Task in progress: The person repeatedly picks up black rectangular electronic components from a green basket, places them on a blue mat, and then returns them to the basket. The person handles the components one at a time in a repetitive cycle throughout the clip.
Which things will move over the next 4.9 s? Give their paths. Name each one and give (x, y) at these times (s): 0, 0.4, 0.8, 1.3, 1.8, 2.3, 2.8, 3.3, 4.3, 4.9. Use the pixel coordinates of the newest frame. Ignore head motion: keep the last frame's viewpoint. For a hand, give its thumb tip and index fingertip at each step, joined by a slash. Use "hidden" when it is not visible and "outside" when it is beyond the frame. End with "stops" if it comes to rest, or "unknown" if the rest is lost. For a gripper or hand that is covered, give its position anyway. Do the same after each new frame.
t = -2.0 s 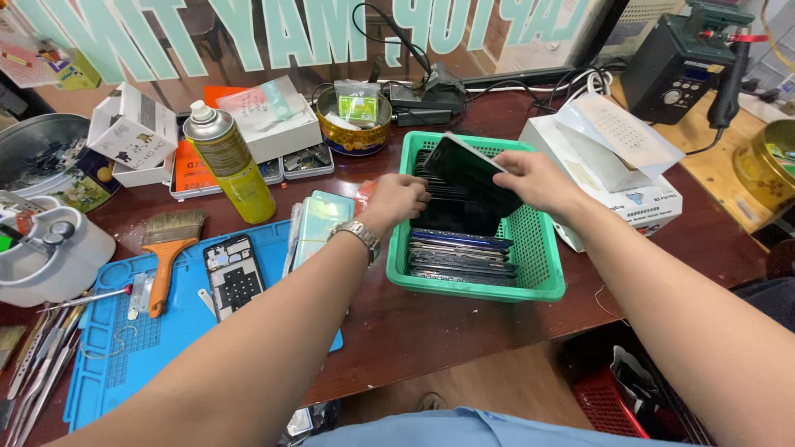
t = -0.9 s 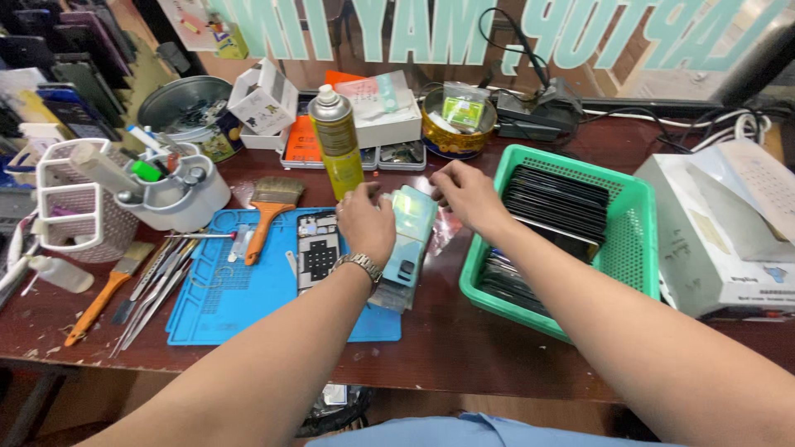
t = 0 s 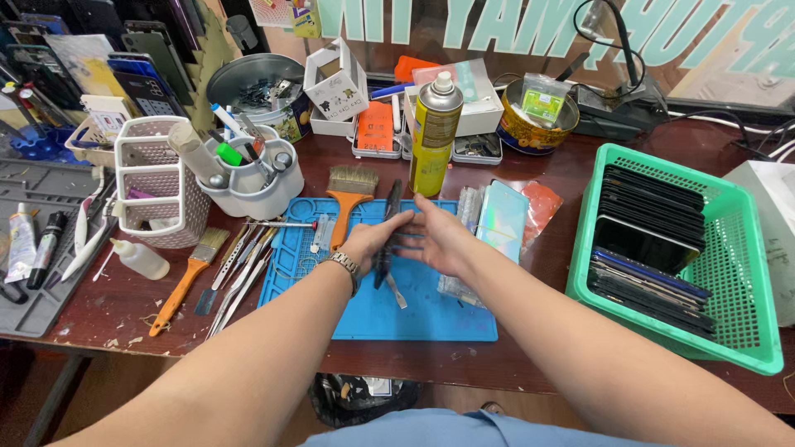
black phone mid-frame: (388, 233) (398, 214) (481, 232) (707, 212) (662, 251) hidden hidden hidden hidden hidden
rubber-banded bundle of phone parts with a light blue back cover: (493, 236) (493, 236) (493, 236) (493, 236) (493, 236) (493, 236) (492, 235) (511, 203) (482, 196) (499, 182)
left hand: (406, 214)/(399, 230) (378, 170)/(425, 198) (491, 177)/(509, 225) (636, 208)/(619, 217) (660, 283)/(653, 231) (575, 191)/(565, 170) (455, 214)/(459, 226) (501, 183)/(498, 204) (488, 187)/(502, 197) (504, 202)/(515, 194)
right hand: (420, 198)/(402, 219) (453, 166)/(446, 164) (515, 191)/(506, 149) (744, 225)/(745, 212) (668, 258)/(667, 246) (634, 185)/(625, 185) (470, 231)/(523, 207) (521, 181)/(495, 192) (490, 177)/(483, 183) (516, 183)/(512, 160)

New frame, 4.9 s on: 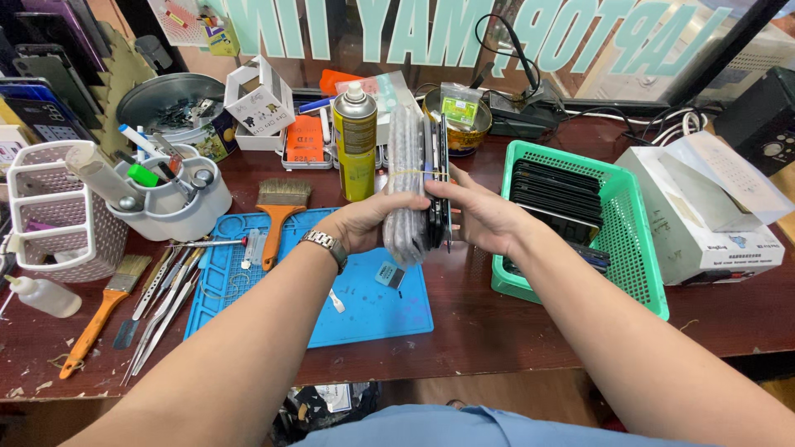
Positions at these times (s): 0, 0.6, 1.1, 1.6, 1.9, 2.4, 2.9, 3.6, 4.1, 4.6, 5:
rubber-banded bundle of phone parts with a light blue back cover: (417, 184) (425, 176) (419, 182) (399, 204) (411, 200) (396, 199) (391, 201) (391, 242) (406, 230) stops
left hand: (423, 202)/(436, 193) (409, 195)/(427, 194) (423, 185)/(438, 196) (378, 186)/(397, 193) (394, 181)/(395, 180) (361, 170)/(395, 176) (356, 175)/(391, 182) (373, 218)/(371, 220) (453, 178)/(447, 180) (569, 227)/(567, 194) (553, 195)/(544, 167)
right hand: (431, 183)/(431, 163) (459, 187)/(446, 172) (433, 195)/(448, 163) (418, 199)/(429, 189) (424, 202)/(420, 201) (435, 185)/(434, 177) (435, 197)/(435, 181) (394, 229)/(390, 238) (468, 188)/(467, 182) (581, 226)/(588, 207) (632, 198)/(639, 186)

